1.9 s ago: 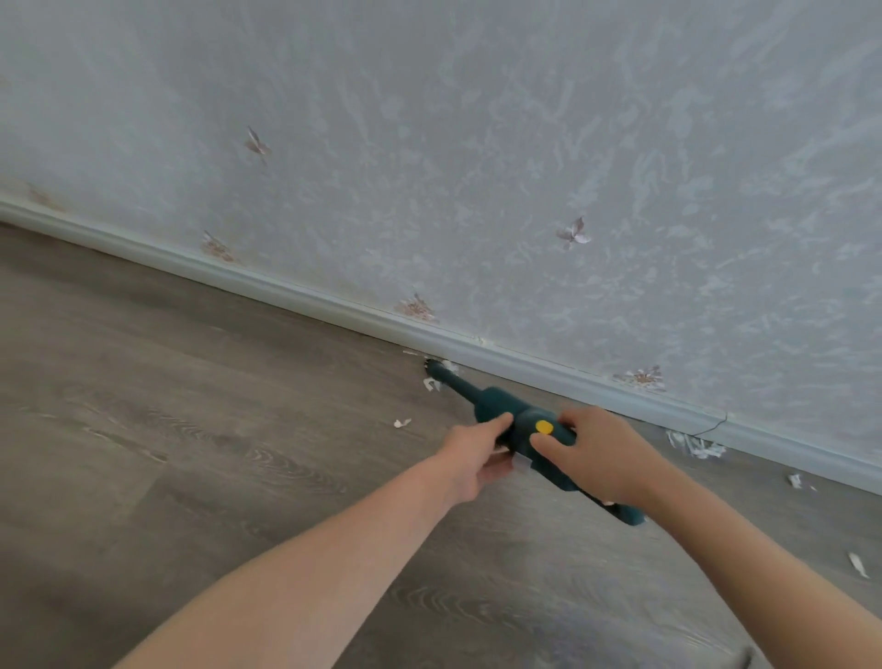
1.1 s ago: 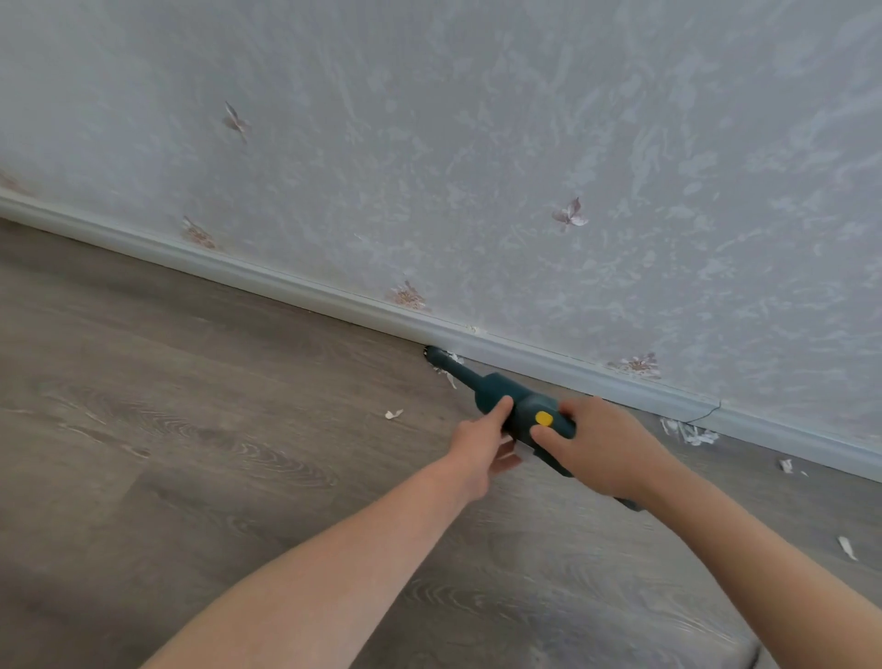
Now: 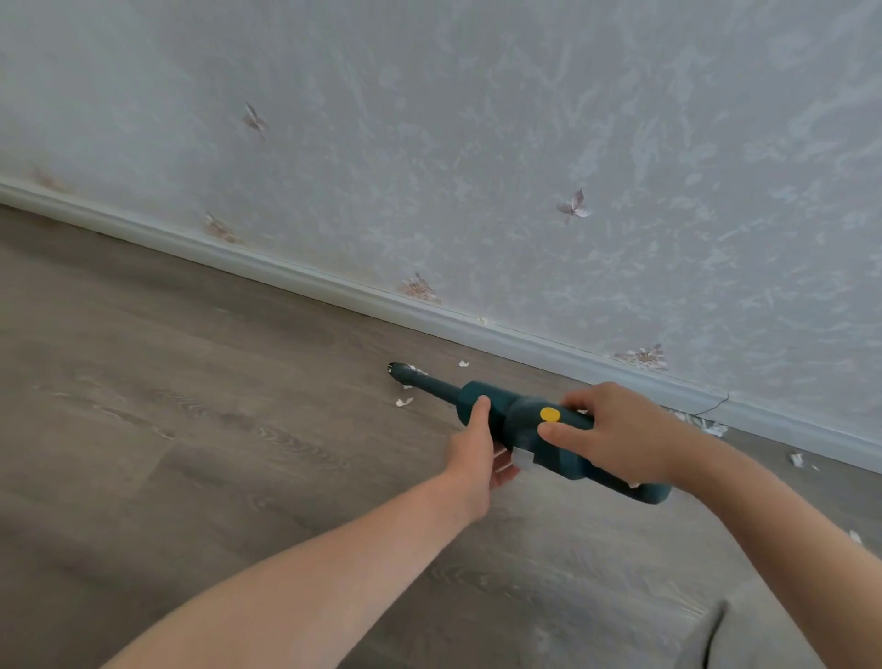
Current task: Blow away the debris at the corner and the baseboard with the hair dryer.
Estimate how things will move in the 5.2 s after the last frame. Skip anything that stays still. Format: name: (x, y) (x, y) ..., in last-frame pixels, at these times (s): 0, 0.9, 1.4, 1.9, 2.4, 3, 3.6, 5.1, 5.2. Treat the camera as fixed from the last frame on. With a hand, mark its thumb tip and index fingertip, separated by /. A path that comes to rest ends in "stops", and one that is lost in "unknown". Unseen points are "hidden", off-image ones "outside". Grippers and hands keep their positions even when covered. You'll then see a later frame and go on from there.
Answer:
dark green handheld blower with yellow button: (525, 422) (629, 439) (584, 422) (660, 430) (672, 418) (584, 380) (664, 420) (702, 477) (707, 486)
left hand: (486, 400)/(499, 424) (596, 401)/(585, 429) (543, 388)/(547, 412) (586, 397)/(597, 411) (600, 385)/(614, 404) (524, 360)/(546, 371) (589, 390)/(607, 407) (641, 438)/(650, 461) (637, 450)/(650, 471)
right hand: (540, 418)/(559, 435) (648, 417)/(682, 451) (594, 411)/(619, 436) (696, 424)/(731, 463) (709, 412)/(724, 442) (610, 378)/(647, 410) (705, 422)/(734, 460) (726, 472)/(756, 511) (743, 487)/(781, 529)

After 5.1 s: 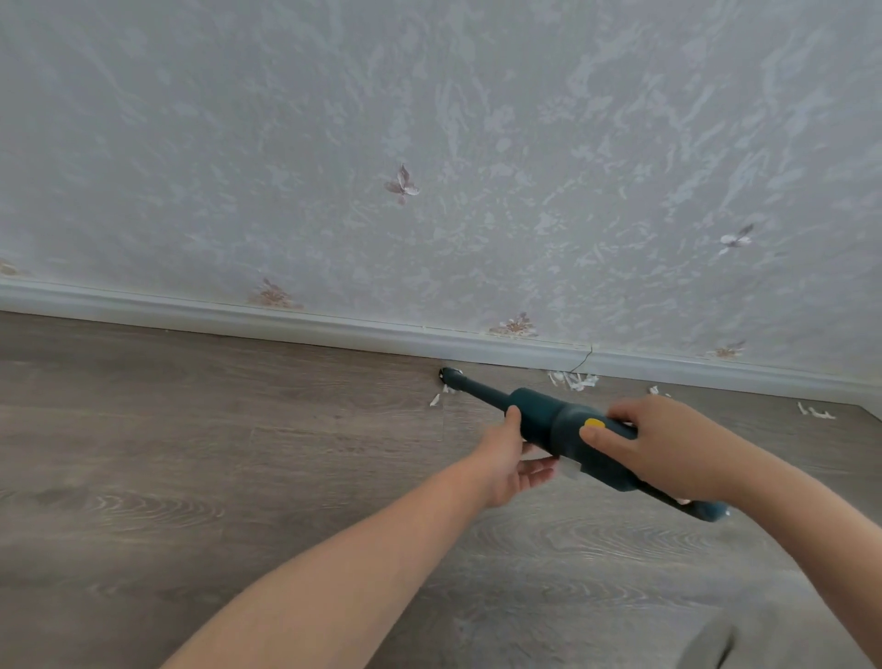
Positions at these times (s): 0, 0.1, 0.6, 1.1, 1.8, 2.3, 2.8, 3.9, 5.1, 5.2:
dark green handheld blower with yellow button: (568, 432) (572, 439) (567, 410) (574, 368) (593, 351) (712, 364) (719, 374) (823, 406) (784, 420) (798, 421)
left hand: (515, 407)/(529, 426) (514, 419)/(531, 436) (517, 400)/(537, 407) (526, 374)/(547, 390) (564, 387)/(547, 368) (679, 390)/(646, 376) (694, 398)/(691, 385) (779, 399)/(739, 400) (749, 406)/(714, 409) (760, 408)/(732, 411)
right hand: (581, 424)/(610, 454) (594, 435)/(629, 466) (596, 421)/(623, 446) (600, 375)/(626, 399) (625, 354)/(657, 381) (767, 375)/(805, 407) (775, 397)/(788, 409) outside (859, 455)/(857, 463) (872, 455)/(876, 465)

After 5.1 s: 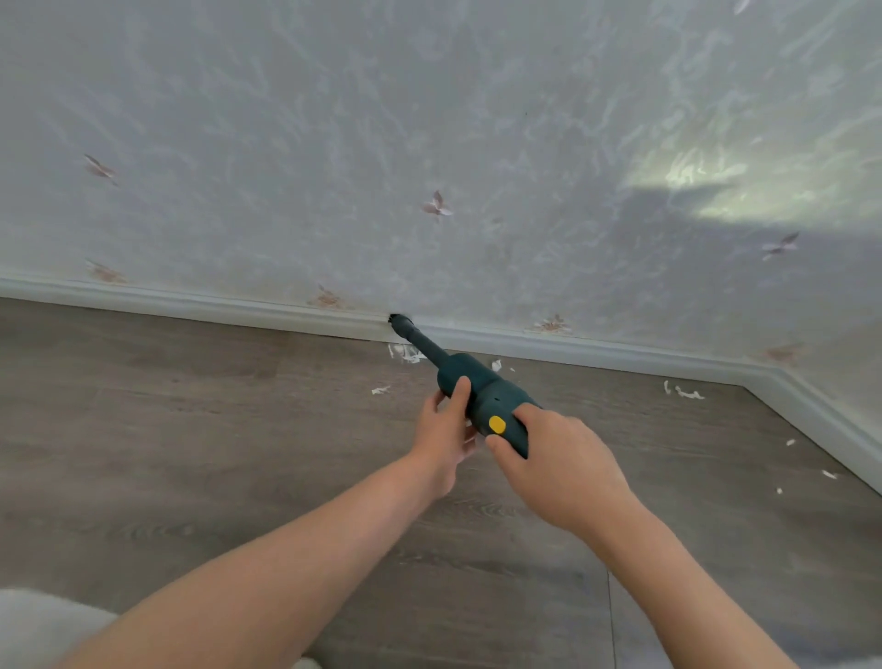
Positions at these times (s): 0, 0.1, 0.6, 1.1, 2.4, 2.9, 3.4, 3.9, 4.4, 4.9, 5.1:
dark green handheld blower with yellow button: (480, 392) (496, 394) (472, 409) (530, 418) (506, 431) (492, 407) (464, 405) (448, 399) (529, 411) (518, 417) (565, 431)
left hand: (467, 378)/(462, 382) (482, 381)/(480, 384) (458, 400)/(466, 405) (516, 413)/(526, 425) (491, 424)/(501, 430) (479, 403)/(493, 409) (454, 403)/(466, 410) (441, 396)/(448, 405) (514, 407)/(525, 421) (504, 410)/(511, 418) (548, 424)/(548, 433)
right hand: (490, 426)/(507, 435) (507, 427)/(527, 438) (482, 440)/(504, 453) (543, 451)/(564, 463) (519, 469)/(541, 481) (500, 441)/(516, 450) (477, 440)/(491, 446) (459, 433)/(473, 440) (536, 442)/(553, 452) (525, 451)/(542, 458) (574, 468)/(598, 485)

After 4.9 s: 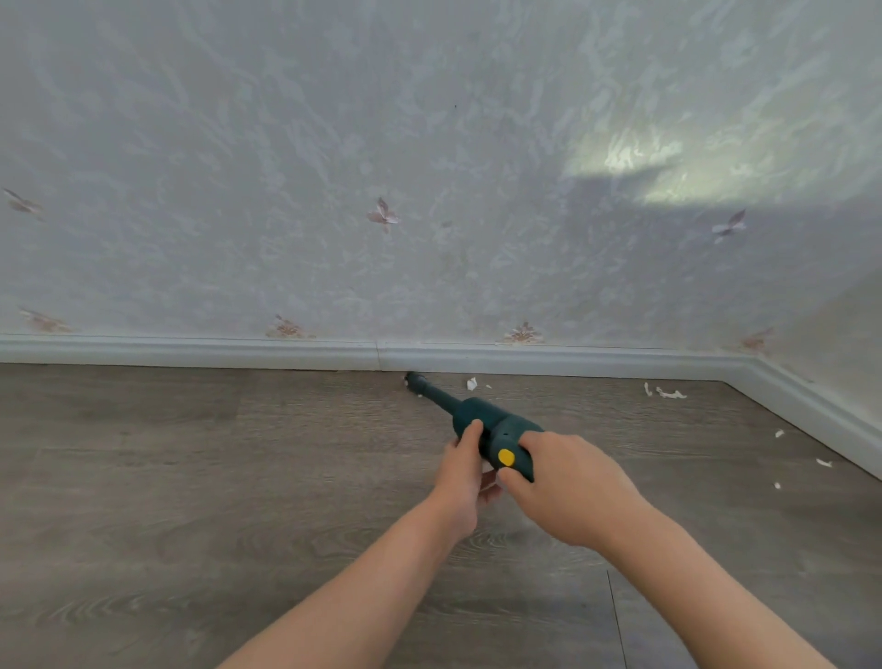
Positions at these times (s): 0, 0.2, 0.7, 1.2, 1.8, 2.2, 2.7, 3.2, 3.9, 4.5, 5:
dark green handheld blower with yellow button: (491, 428) (541, 436) (550, 398) (570, 390) (628, 407) (712, 443) (574, 442) (610, 460) (637, 454) (708, 423) (654, 402)
left hand: (477, 423)/(486, 432) (524, 433)/(526, 444) (527, 395)/(532, 402) (543, 388)/(554, 401) (597, 401)/(605, 406) (682, 428)/(686, 437) (554, 437)/(567, 447) (588, 450)/(597, 463) (614, 446)/(622, 456) (680, 408)/(674, 419) (617, 396)/(612, 407)
right hand: (498, 461)/(518, 467) (551, 473)/(579, 488) (574, 436)/(603, 451) (600, 422)/(628, 435) (659, 445)/(699, 464) (740, 488)/(775, 514) (592, 479)/(610, 489) (637, 497)/(657, 511) (656, 496)/(683, 510) (728, 458)/(768, 483) (699, 435)/(732, 450)

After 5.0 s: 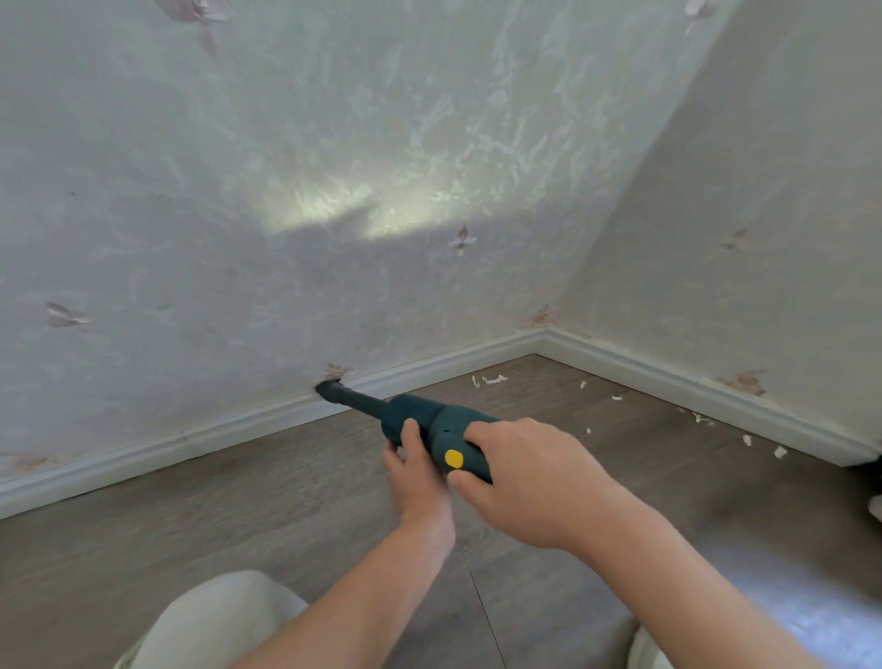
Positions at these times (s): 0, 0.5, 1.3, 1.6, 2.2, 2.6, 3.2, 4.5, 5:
dark green handheld blower with yellow button: (433, 426) (556, 413) (604, 413) (577, 419) (574, 434) (612, 429) (613, 431) (659, 449) (670, 442)
left hand: (413, 423)/(420, 429) (533, 403)/(547, 409) (584, 404)/(592, 417) (551, 411)/(555, 422) (554, 430)/(565, 444) (594, 426)/(605, 439) (599, 423)/(604, 441) (640, 432)/(637, 453) (645, 429)/(648, 444)
right hand: (450, 464)/(479, 467) (568, 445)/(598, 456) (617, 445)/(641, 456) (598, 455)/(622, 463) (597, 466)/(617, 474) (623, 459)/(646, 470) (623, 461)/(636, 469) (680, 478)/(688, 495) (691, 480)/(700, 492)

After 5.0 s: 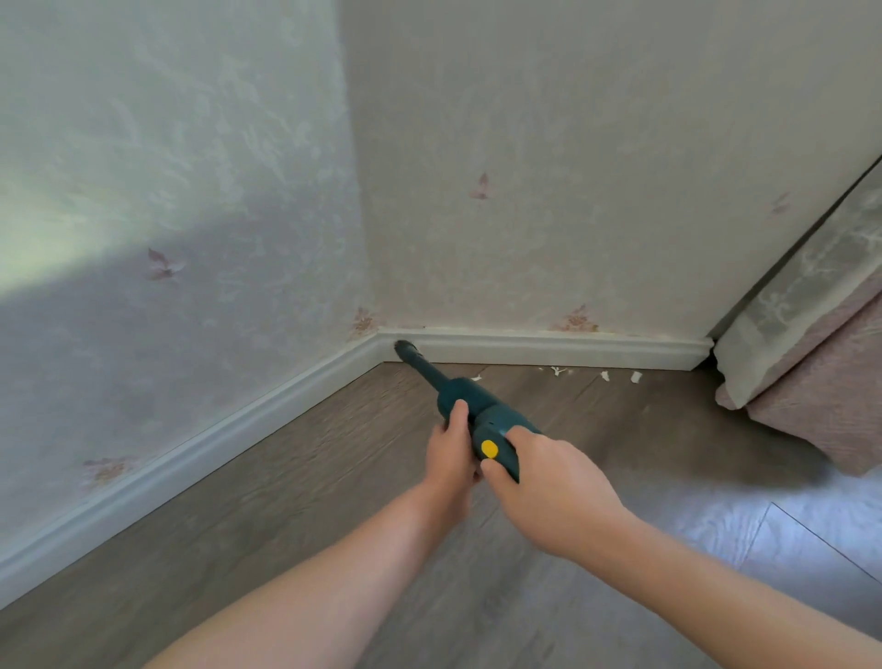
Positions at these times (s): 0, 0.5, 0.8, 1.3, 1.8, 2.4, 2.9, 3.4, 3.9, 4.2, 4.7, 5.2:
dark green handheld blower with yellow button: (481, 412) (485, 388) (458, 402) (463, 381) (448, 389) (567, 401) (533, 390) (584, 404) (651, 414) (646, 416) (725, 424) (719, 419)
left hand: (467, 405)/(482, 420) (469, 379)/(489, 398) (443, 396)/(456, 412) (449, 375)/(468, 392) (433, 386)/(453, 401) (556, 387)/(561, 407) (515, 378)/(515, 397) (568, 387)/(557, 407) (632, 392)/(639, 412) (626, 401)/(629, 423) (711, 403)/(705, 435) (698, 397)/(688, 427)
right hand: (485, 450)/(503, 458) (485, 421)/(503, 425) (467, 438)/(486, 444) (464, 412)/(482, 416) (449, 420)/(471, 422) (579, 431)/(597, 445) (555, 417)/(571, 431) (613, 433)/(634, 456) (668, 441)/(688, 462) (669, 444)/(688, 470) (741, 453)/(765, 484) (742, 443)/(758, 473)

